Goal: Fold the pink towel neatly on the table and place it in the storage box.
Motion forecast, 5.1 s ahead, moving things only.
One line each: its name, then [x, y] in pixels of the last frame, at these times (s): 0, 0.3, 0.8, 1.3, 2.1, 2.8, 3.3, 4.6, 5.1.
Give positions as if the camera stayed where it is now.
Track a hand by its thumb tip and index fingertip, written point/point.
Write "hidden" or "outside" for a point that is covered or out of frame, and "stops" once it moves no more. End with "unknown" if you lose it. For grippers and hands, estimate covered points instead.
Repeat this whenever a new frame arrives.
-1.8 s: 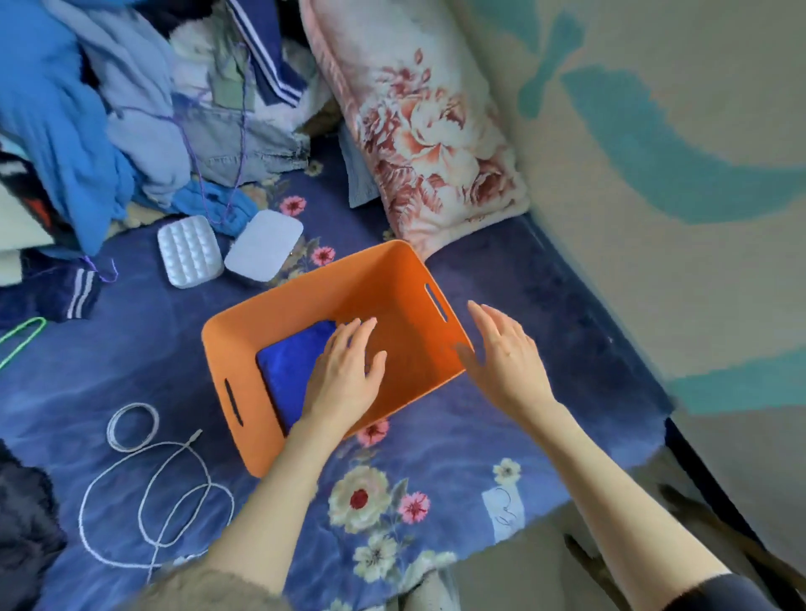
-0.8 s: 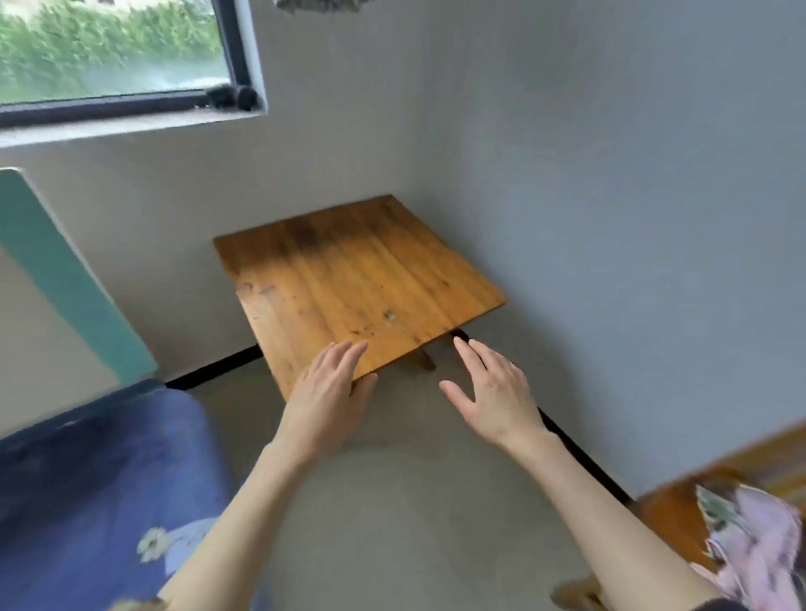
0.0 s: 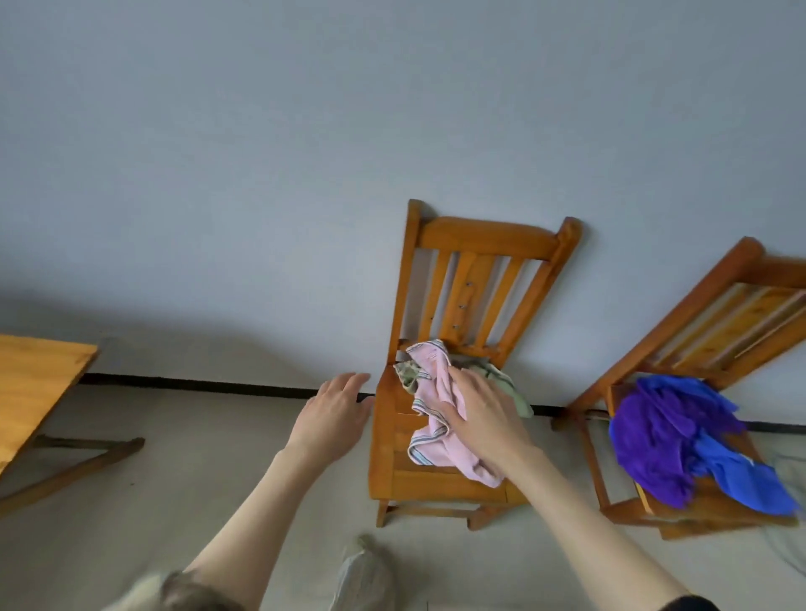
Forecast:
pink towel with striped border: [440, 418] [440, 418] [450, 418] [448, 434] [454, 379] [195, 399] outside outside outside
left hand: [373, 389]/[368, 364] [408, 370]/[407, 359] [445, 386]/[451, 374] [423, 395]/[437, 389] [415, 322]/[414, 325] [2, 393]/[6, 397] outside outside outside
right hand: [438, 395]/[444, 369] [468, 371]/[469, 357] [472, 395]/[473, 395] [460, 407]/[463, 402] [473, 354]/[476, 362] [269, 308]/[273, 312] outside outside outside

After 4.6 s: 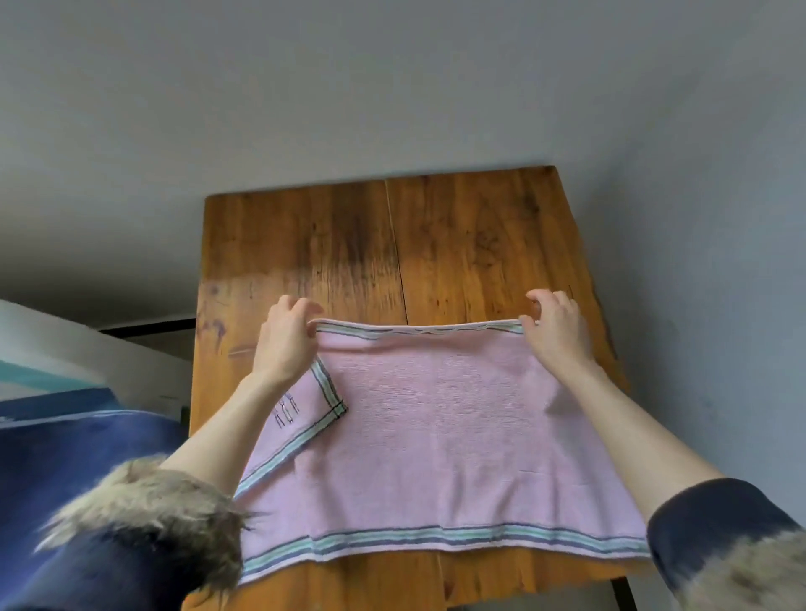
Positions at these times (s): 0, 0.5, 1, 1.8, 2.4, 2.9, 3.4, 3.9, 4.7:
pink towel with striped border: [435, 441] [439, 428] [394, 426] [382, 426] [382, 426] [402, 424] [417, 423] [437, 423] [412, 422]
left hand: [304, 323]/[315, 311] [302, 440]/[314, 404] [181, 338]/[190, 330] [288, 396]/[277, 358] [479, 417]/[483, 371] [488, 384]/[484, 370] [525, 393]/[524, 375] [560, 426]/[567, 389] [556, 400]/[540, 416]
right hand: [525, 312]/[528, 296] [376, 401]/[385, 350] [367, 413]/[380, 351] [331, 407]/[344, 351] [587, 395]/[602, 380] [526, 419]/[512, 414] [552, 373]/[547, 385] [619, 385]/[642, 398] [584, 346]/[586, 350]

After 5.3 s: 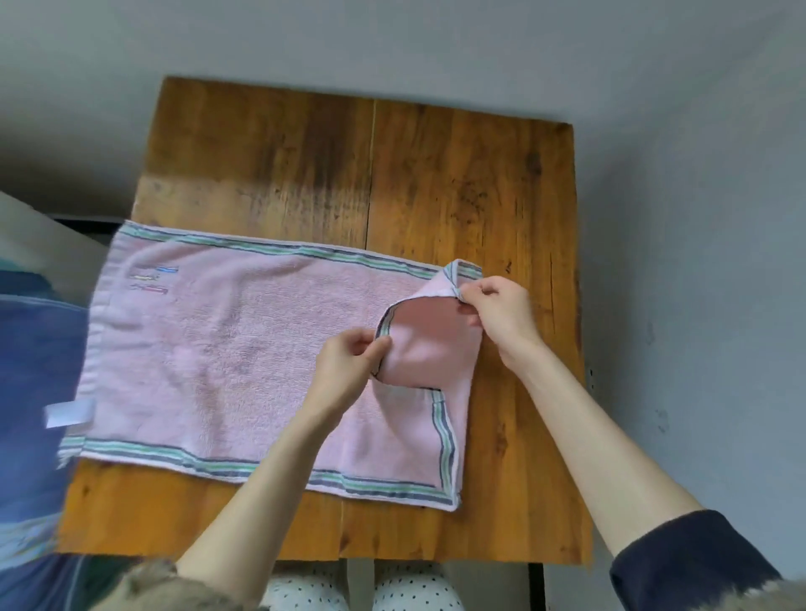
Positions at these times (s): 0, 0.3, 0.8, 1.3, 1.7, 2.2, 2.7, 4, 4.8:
pink towel with striped border: [277, 363] [222, 371] [218, 362] [271, 367] [334, 396] [347, 401] [339, 402] [344, 380] [283, 151]
left hand: [389, 338]/[385, 358] [218, 316]/[220, 333] [124, 332]/[113, 320] [212, 321]/[207, 296] [313, 333]/[322, 311] [284, 383]/[322, 341] [250, 313]/[256, 324] [255, 255]/[253, 265] outside
right hand: [462, 287]/[459, 292] [283, 236]/[284, 243] [208, 270]/[217, 253] [313, 330]/[318, 283] [418, 370]/[429, 376] [433, 307]/[451, 293] [444, 312]/[447, 308] [439, 264]/[436, 271] [580, 76]/[587, 58]

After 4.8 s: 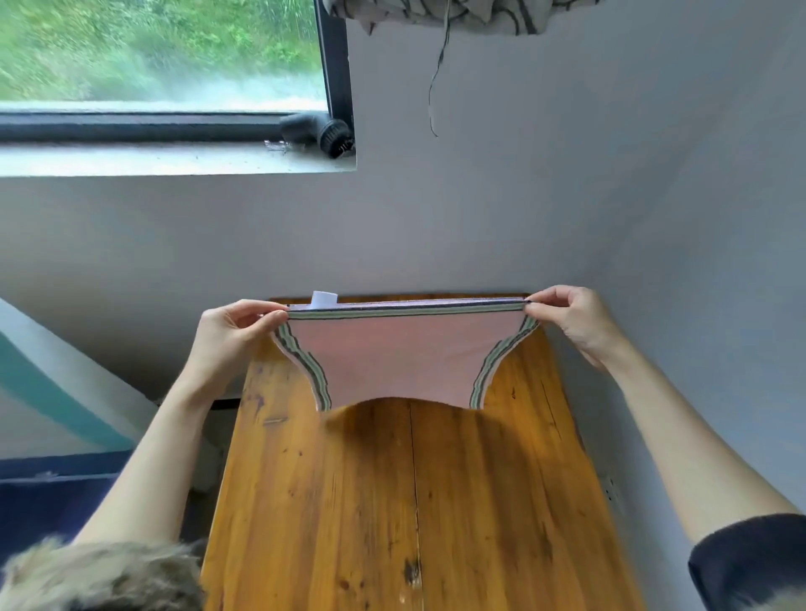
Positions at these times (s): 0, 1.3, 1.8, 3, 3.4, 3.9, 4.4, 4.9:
pink towel with striped border: [403, 353] [407, 369] [402, 330] [412, 457] stops
left hand: [286, 314]/[289, 310] [275, 304]/[283, 310] [280, 274]/[288, 274] [332, 402]/[335, 406] [339, 394]/[339, 399] [386, 434]/[387, 411] [356, 448]/[351, 423] [327, 447]/[313, 441]
right hand: [522, 307]/[523, 303] [524, 296]/[524, 302] [526, 268]/[520, 267] [501, 418]/[498, 419] [492, 411]/[489, 412] [439, 434]/[445, 411] [454, 447]/[465, 422] [397, 470]/[410, 437]

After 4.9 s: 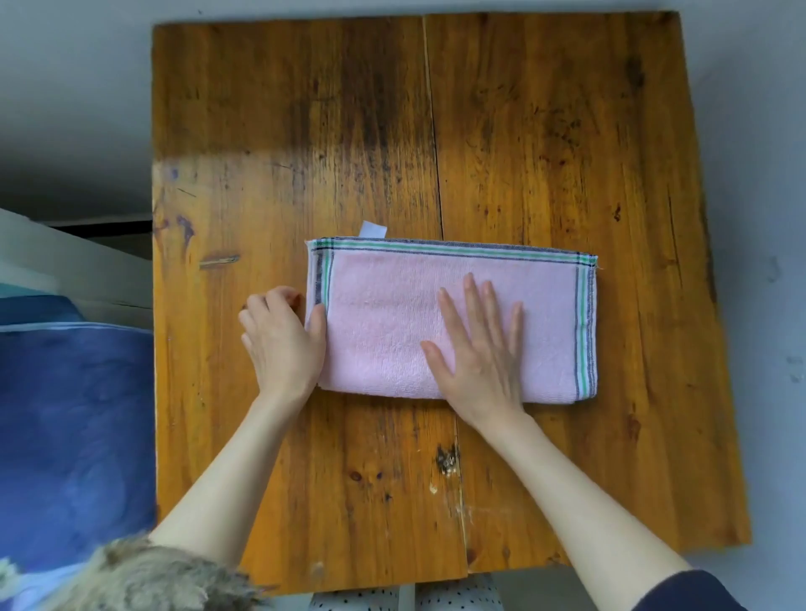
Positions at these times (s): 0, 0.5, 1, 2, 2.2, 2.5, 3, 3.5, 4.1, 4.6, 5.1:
pink towel with striped border: [451, 320] [448, 321] [471, 321] [527, 325] [532, 324] [540, 324] [544, 323] [545, 322] [532, 323] stops
left hand: [312, 303]/[290, 293] [313, 297]/[304, 302] [360, 281]/[360, 279] [585, 326]/[575, 303] [592, 328]/[582, 295] [602, 319]/[590, 296] [570, 337]/[579, 315] [551, 333]/[543, 288] [531, 305]/[519, 262] [480, 302]/[456, 291] [492, 316]/[470, 298]
right hand: [426, 339]/[446, 287] [415, 336]/[434, 289] [458, 335]/[454, 298] [608, 335]/[576, 330] [616, 286]/[577, 301] [604, 258]/[587, 271] [594, 262]/[583, 262] [605, 289]/[604, 256] [556, 314]/[567, 268] [594, 309]/[590, 311] [580, 314]/[576, 319]

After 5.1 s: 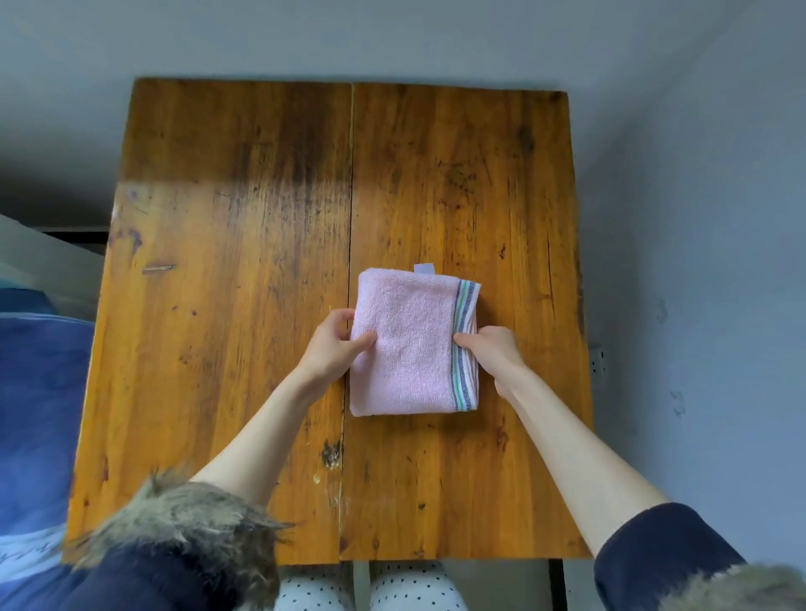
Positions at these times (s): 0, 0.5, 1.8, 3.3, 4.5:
pink towel with striped border: [414, 341] [325, 384] outside outside outside
left hand: [375, 328]/[364, 313] [267, 393]/[264, 369] outside outside outside
right hand: [456, 334]/[455, 338] [371, 352]/[369, 341] outside outside outside

